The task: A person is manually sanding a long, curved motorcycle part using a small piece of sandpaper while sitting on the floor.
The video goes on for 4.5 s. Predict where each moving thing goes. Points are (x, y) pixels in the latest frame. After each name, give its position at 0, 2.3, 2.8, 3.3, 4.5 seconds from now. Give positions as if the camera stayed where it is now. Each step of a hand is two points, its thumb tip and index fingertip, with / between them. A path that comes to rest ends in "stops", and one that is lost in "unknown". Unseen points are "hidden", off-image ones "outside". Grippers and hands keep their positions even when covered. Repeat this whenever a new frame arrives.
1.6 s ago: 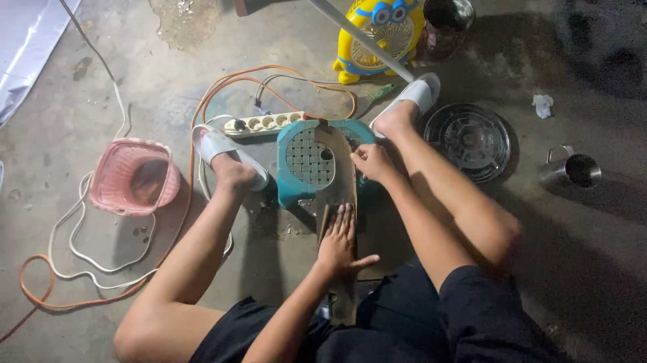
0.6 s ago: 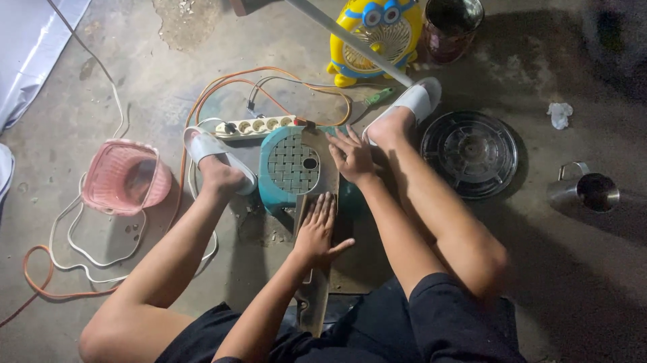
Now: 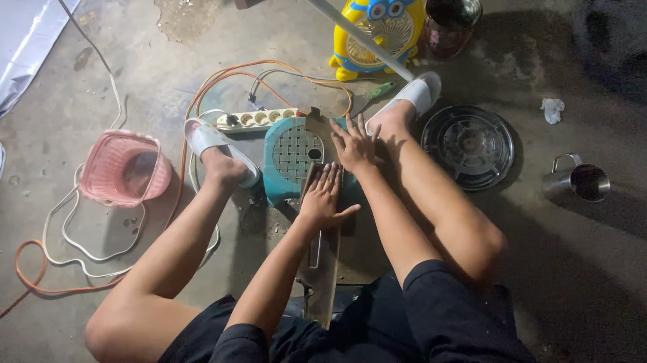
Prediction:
left hand: (359, 210)/(338, 171) (362, 198)/(336, 160) (361, 195)/(335, 159) (361, 202)/(336, 161) (365, 213)/(338, 171)
right hand: (331, 133)/(329, 121) (361, 122)/(347, 118) (385, 107)/(368, 106) (337, 137)/(325, 130) (337, 136)/(330, 130)

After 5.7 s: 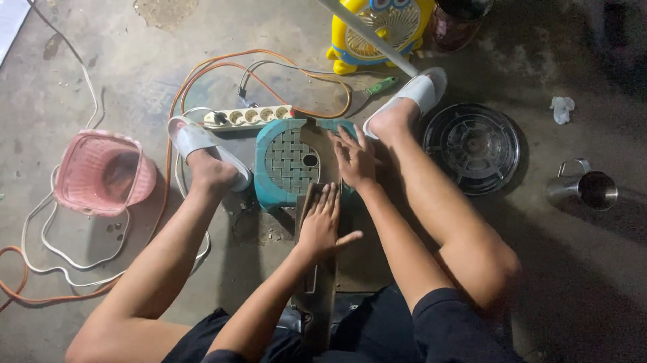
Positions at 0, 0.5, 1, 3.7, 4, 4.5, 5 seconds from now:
small folded piece of brown sandpaper: (311, 200) (312, 203) (312, 208) (317, 208) (318, 183) (316, 184) (317, 200)
left hand: (363, 237)/(338, 193) (364, 243)/(339, 195) (365, 248)/(339, 199) (369, 246)/(343, 200) (371, 215)/(344, 174) (370, 216)/(342, 175) (370, 240)/(342, 193)
right hand: (336, 143)/(326, 134) (335, 142)/(326, 132) (337, 142)/(329, 132) (340, 145)/(339, 128) (341, 149)/(333, 136) stops

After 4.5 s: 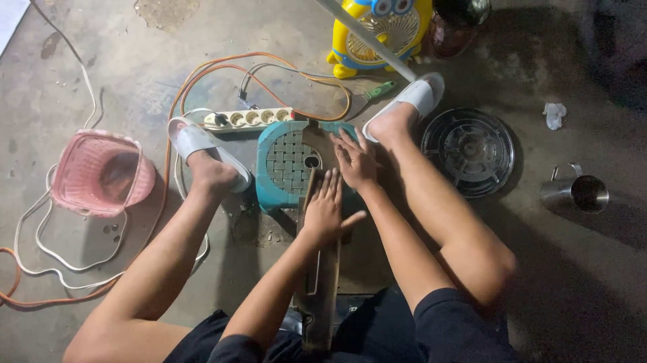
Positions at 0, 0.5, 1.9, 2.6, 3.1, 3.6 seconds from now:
small folded piece of brown sandpaper: (314, 185) (315, 200) (317, 183) (314, 206) (314, 200) (316, 188)
left hand: (367, 217)/(339, 176) (368, 240)/(340, 194) (370, 221)/(342, 178) (367, 249)/(340, 197) (369, 238)/(340, 190) (371, 230)/(342, 181)
right hand: (337, 148)/(329, 137) (338, 148)/(331, 137) (339, 147)/(331, 135) (338, 148)/(331, 137) (391, 111)/(373, 107) (356, 131)/(348, 119)

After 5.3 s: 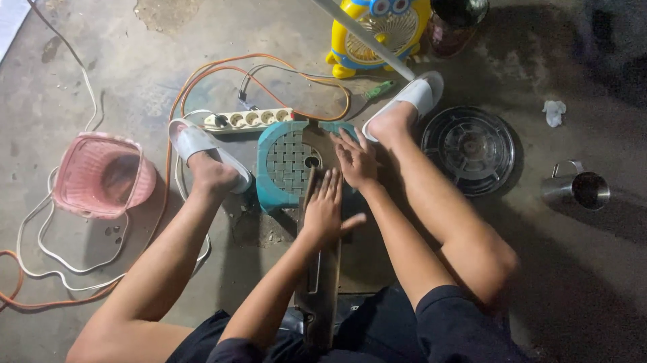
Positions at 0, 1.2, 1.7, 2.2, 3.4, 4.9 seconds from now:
small folded piece of brown sandpaper: (313, 184) (315, 190) (314, 195) (312, 197) (315, 195) (312, 211)
left hand: (367, 221)/(339, 176) (368, 222)/(339, 179) (368, 230)/(340, 185) (369, 238)/(339, 189) (369, 226)/(340, 186) (367, 247)/(338, 200)

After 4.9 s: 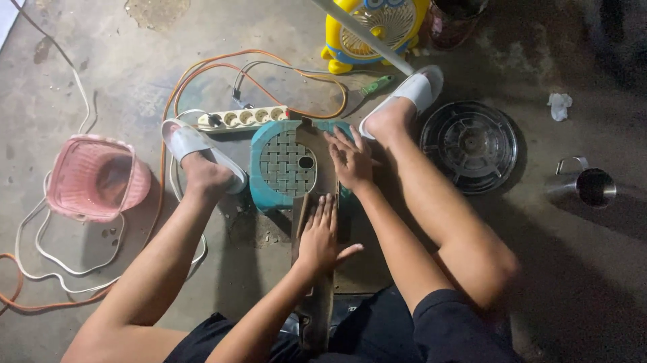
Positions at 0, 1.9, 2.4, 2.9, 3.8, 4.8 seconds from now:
small folded piece of brown sandpaper: (308, 210) (303, 181) (312, 184) (312, 187) (315, 201) (311, 176)
left hand: (365, 246)/(335, 198) (360, 212)/(331, 173) (366, 215)/(336, 176) (365, 219)/(337, 179) (367, 232)/(335, 191) (366, 201)/(335, 163)
right hand: (331, 146)/(323, 133) (385, 109)/(366, 105) (333, 143)/(326, 133) (358, 142)/(361, 142) (476, 199)/(483, 222) (338, 149)/(334, 146)

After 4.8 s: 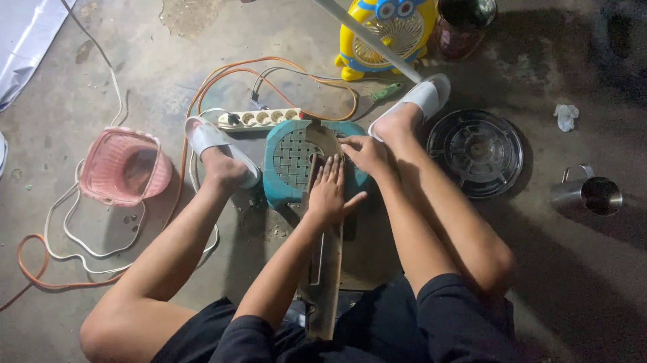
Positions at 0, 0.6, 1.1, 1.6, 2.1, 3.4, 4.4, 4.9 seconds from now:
small folded piece of brown sandpaper: (317, 172) (319, 178) (317, 183) (315, 225) (317, 203) (316, 252) (316, 234) (317, 229)
long curved motorcycle chain guard: (329, 222) (329, 215) (327, 214) (331, 208) (329, 224) (330, 221) stops
left hand: (369, 198)/(341, 162) (367, 204)/(342, 169) (370, 214)/(340, 175) (364, 265)/(341, 217) (368, 241)/(343, 196) (367, 297)/(344, 241) (363, 277)/(341, 228) (366, 273)/(343, 222)

